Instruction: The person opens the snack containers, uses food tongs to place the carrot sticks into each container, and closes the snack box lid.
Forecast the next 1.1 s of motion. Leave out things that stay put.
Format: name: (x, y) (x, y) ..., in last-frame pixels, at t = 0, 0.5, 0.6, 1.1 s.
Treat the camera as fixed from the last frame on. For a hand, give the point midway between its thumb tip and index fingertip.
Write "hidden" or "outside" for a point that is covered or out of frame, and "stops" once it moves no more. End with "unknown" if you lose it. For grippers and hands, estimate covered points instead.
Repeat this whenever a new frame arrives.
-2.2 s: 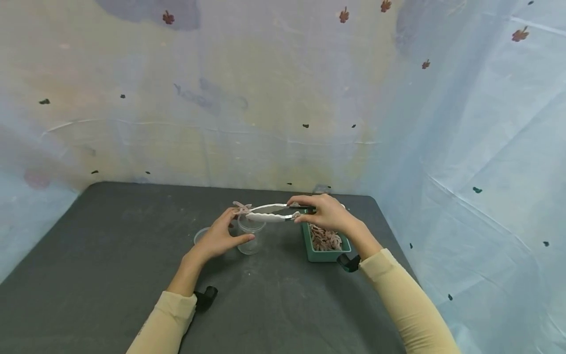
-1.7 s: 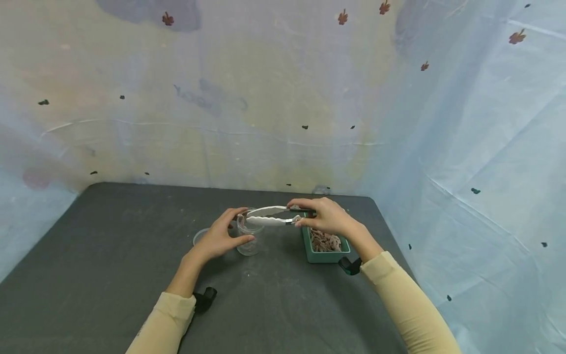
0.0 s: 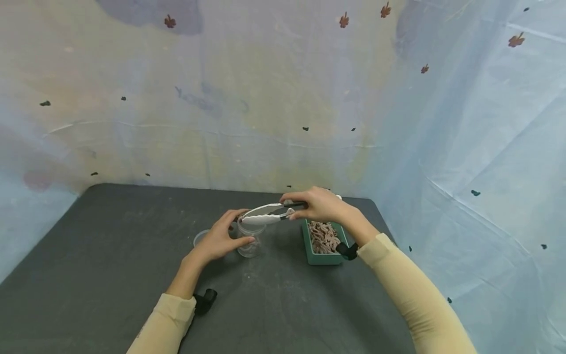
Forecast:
white-tipped food tongs: (286, 209) (299, 207) (306, 207) (339, 211)
right hand: (280, 212) (294, 208) (300, 208) (332, 211)

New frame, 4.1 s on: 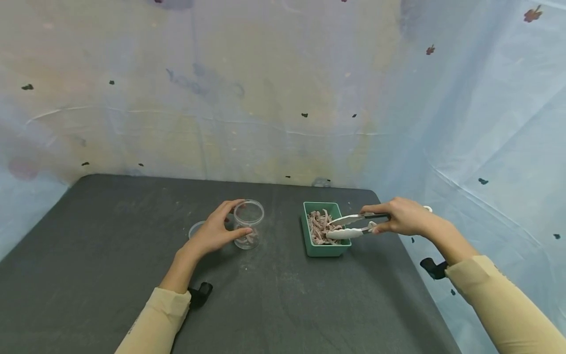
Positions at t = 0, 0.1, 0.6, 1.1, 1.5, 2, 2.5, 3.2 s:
white-tipped food tongs: (369, 222) (369, 223) (372, 216) (372, 212) (371, 211) (369, 212) (366, 208) (354, 199)
bunch of pinkish snack sticks: (328, 225) (328, 223) (329, 214) (330, 208) (329, 207) (328, 206) (324, 202) (313, 195)
right hand: (363, 224) (364, 223) (367, 217) (367, 212) (367, 213) (366, 212) (362, 208) (352, 200)

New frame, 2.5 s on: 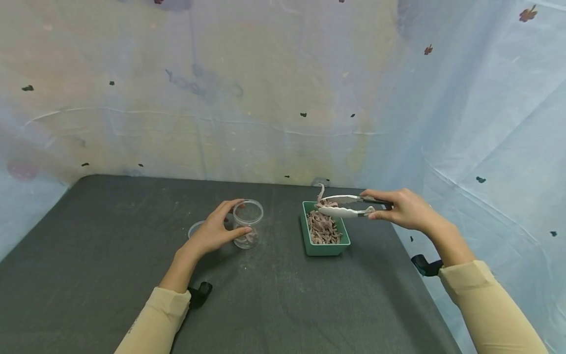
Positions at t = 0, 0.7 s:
white-tipped food tongs: (364, 206) (353, 198)
bunch of pinkish snack sticks: (323, 202) (311, 194)
right hand: (361, 207) (350, 199)

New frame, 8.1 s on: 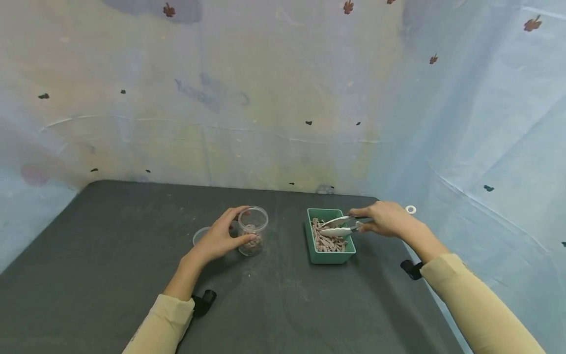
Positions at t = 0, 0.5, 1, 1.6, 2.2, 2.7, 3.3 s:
white-tipped food tongs: (357, 224) (360, 227) (367, 227) (365, 224) (360, 220) (355, 213) (338, 202)
bunch of pinkish snack sticks: hidden hidden (325, 224) (323, 216) (318, 210) (311, 202) (293, 195)
right hand: (351, 224) (355, 226) (364, 227) (363, 226) (358, 221) (354, 214) (338, 204)

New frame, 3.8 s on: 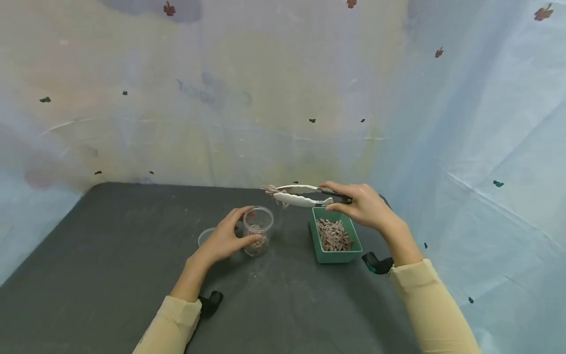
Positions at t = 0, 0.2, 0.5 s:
white-tipped food tongs: (319, 198) (309, 198) (295, 199)
bunch of pinkish snack sticks: (274, 192) (262, 192) (246, 197)
right hand: (320, 199) (309, 199) (295, 201)

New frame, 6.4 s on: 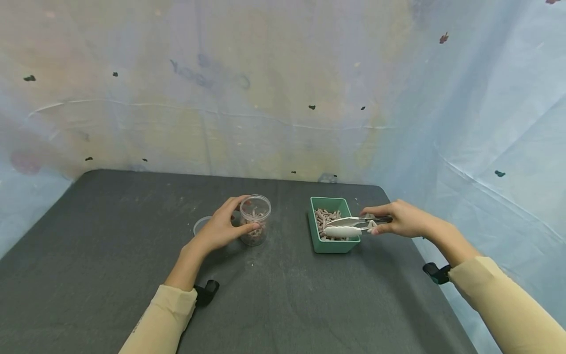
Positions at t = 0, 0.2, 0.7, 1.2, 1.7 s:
white-tipped food tongs: (367, 225) (368, 224) (370, 221) (371, 215) (367, 209)
bunch of pinkish snack sticks: hidden (326, 221) (327, 213) (327, 206) (323, 199)
right hand: (363, 224) (365, 223) (369, 219) (370, 215) (366, 209)

